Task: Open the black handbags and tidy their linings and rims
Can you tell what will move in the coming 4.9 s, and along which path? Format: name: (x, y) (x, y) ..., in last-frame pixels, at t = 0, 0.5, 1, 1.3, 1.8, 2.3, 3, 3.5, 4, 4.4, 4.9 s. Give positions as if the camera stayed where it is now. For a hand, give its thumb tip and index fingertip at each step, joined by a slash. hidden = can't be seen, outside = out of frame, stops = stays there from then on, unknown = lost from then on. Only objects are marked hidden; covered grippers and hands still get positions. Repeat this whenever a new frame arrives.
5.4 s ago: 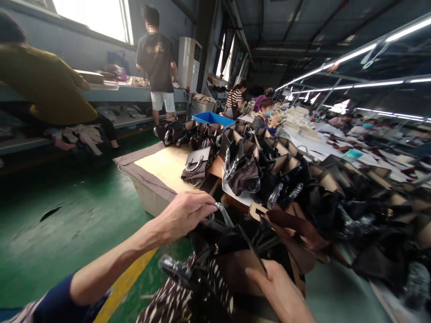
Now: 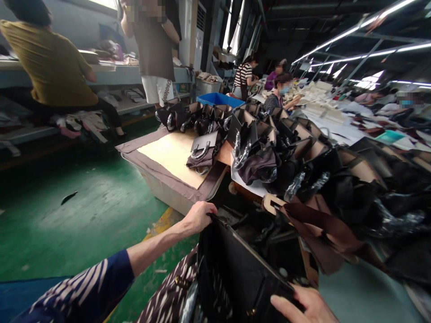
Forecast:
left hand: (208, 221)/(217, 217) (221, 229)/(228, 222) (223, 228)/(222, 228) (221, 226)/(221, 228) (222, 223)/(219, 226) (226, 220)/(232, 221) (220, 222)/(223, 226) (220, 223)/(223, 227) stops

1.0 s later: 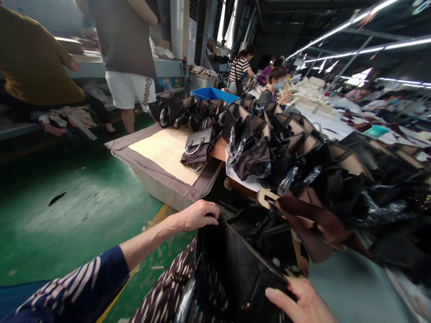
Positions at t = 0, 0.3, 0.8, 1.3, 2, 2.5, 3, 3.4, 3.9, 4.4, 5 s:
black handbag with plastic-wrapped handles: (230, 275) (231, 276) (231, 276) (231, 273) (229, 268) (227, 268) (226, 269) stops
left hand: (218, 224)/(217, 224) (216, 222)/(216, 224) (217, 219)/(214, 222) (220, 216)/(227, 216) (215, 218)/(218, 222) (214, 219)/(218, 223) (215, 220)/(217, 225) (214, 221)/(217, 225) (213, 221)/(216, 225) (214, 222)/(217, 226) (218, 224)/(222, 229)
right hand: (267, 287)/(269, 301) (268, 283)/(271, 302) (268, 283)/(271, 301) (270, 283)/(276, 304) (269, 272)/(261, 258) (266, 256)/(257, 258) (267, 254)/(258, 260) (265, 256)/(256, 250) (260, 255)/(255, 252) (261, 253)/(257, 258) (244, 241)/(247, 256)

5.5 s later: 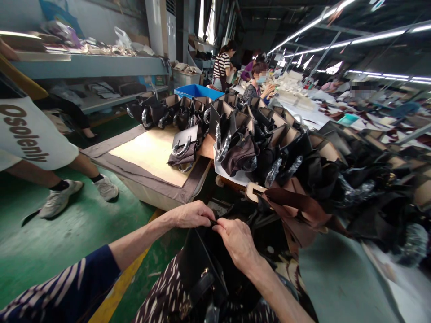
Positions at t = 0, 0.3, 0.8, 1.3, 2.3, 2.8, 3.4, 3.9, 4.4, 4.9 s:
black handbag with plastic-wrapped handles: (210, 269) (209, 269) (216, 268) (225, 273) (213, 271) (212, 273) (212, 271) (211, 271) (210, 266) (206, 265)
left hand: (209, 225)/(214, 228) (208, 225)/(215, 220) (222, 209)/(223, 210) (207, 267)/(205, 229) (195, 252)/(200, 237) (192, 246)/(197, 238) (216, 234)/(215, 232) (219, 231)/(217, 233) (209, 246)/(212, 228) (193, 242)/(198, 231)
right hand: (216, 226)/(218, 232) (216, 226)/(216, 231) (228, 228)/(227, 238) (246, 230)/(252, 242) (244, 236)/(234, 232) (236, 233)/(233, 238) (230, 231)/(231, 238) (228, 229)/(229, 236) (224, 227)/(222, 233) (223, 225)/(224, 234)

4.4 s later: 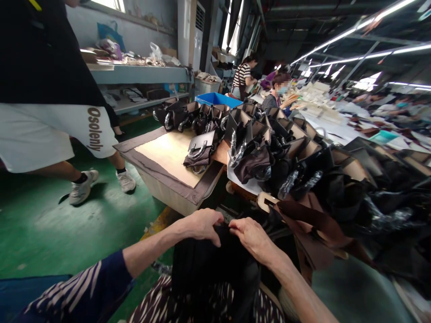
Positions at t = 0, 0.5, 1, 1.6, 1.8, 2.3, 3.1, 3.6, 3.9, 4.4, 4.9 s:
black handbag with plastic-wrapped handles: (215, 266) (212, 263) (214, 261) (213, 264) (214, 263) (212, 262) (199, 260) (199, 261) (198, 262) (202, 262) (206, 256)
left hand: (216, 246)/(220, 229) (201, 240)/(207, 231) (194, 235)/(200, 223) (192, 234)/(197, 228) (188, 241)/(194, 229) (187, 236)/(192, 234) (188, 234)/(192, 238) (187, 234)/(193, 238) (187, 236)/(193, 238) (189, 236)/(200, 233) (190, 241)/(196, 243)
right hand: (232, 230)/(230, 237) (232, 229)/(231, 238) (231, 228)/(227, 235) (231, 229)/(227, 235) (231, 228)/(228, 236) (229, 227)/(228, 234) (208, 234)/(201, 230) (202, 237)/(199, 235) (205, 228)/(204, 238) (204, 230)/(206, 240) (223, 217)/(217, 216)

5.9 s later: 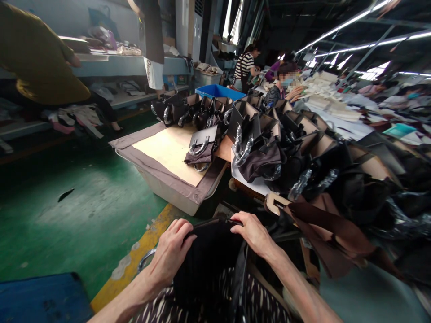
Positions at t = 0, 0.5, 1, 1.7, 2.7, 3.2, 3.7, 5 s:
black handbag with plastic-wrapped handles: (211, 260) (210, 260) (209, 261) (209, 262) (213, 264) (210, 267) stops
left hand: (193, 234)/(193, 236) (191, 233)/(191, 228) (189, 239)/(192, 236) (191, 230)/(188, 241) (184, 238)/(193, 236) (204, 232)/(206, 228) (205, 228)/(210, 228) (217, 222)/(211, 232)
right hand: (234, 229)/(230, 226) (233, 225)/(231, 228) (235, 225)/(236, 230) (235, 225)/(236, 230) (232, 228)/(231, 232) (232, 227)/(231, 231) (227, 226)/(227, 232) (234, 232)/(229, 217)

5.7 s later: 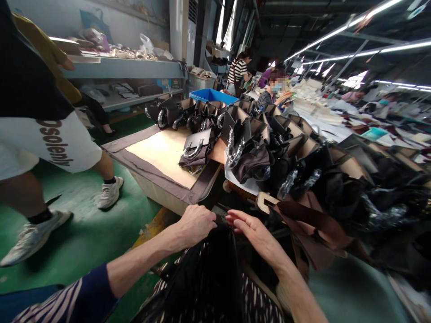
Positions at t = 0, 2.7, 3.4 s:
black handbag with plastic-wrapped handles: (205, 273) (206, 270) (210, 260)
left hand: (214, 223)/(209, 227) (223, 230)/(219, 230) (206, 218)/(199, 218)

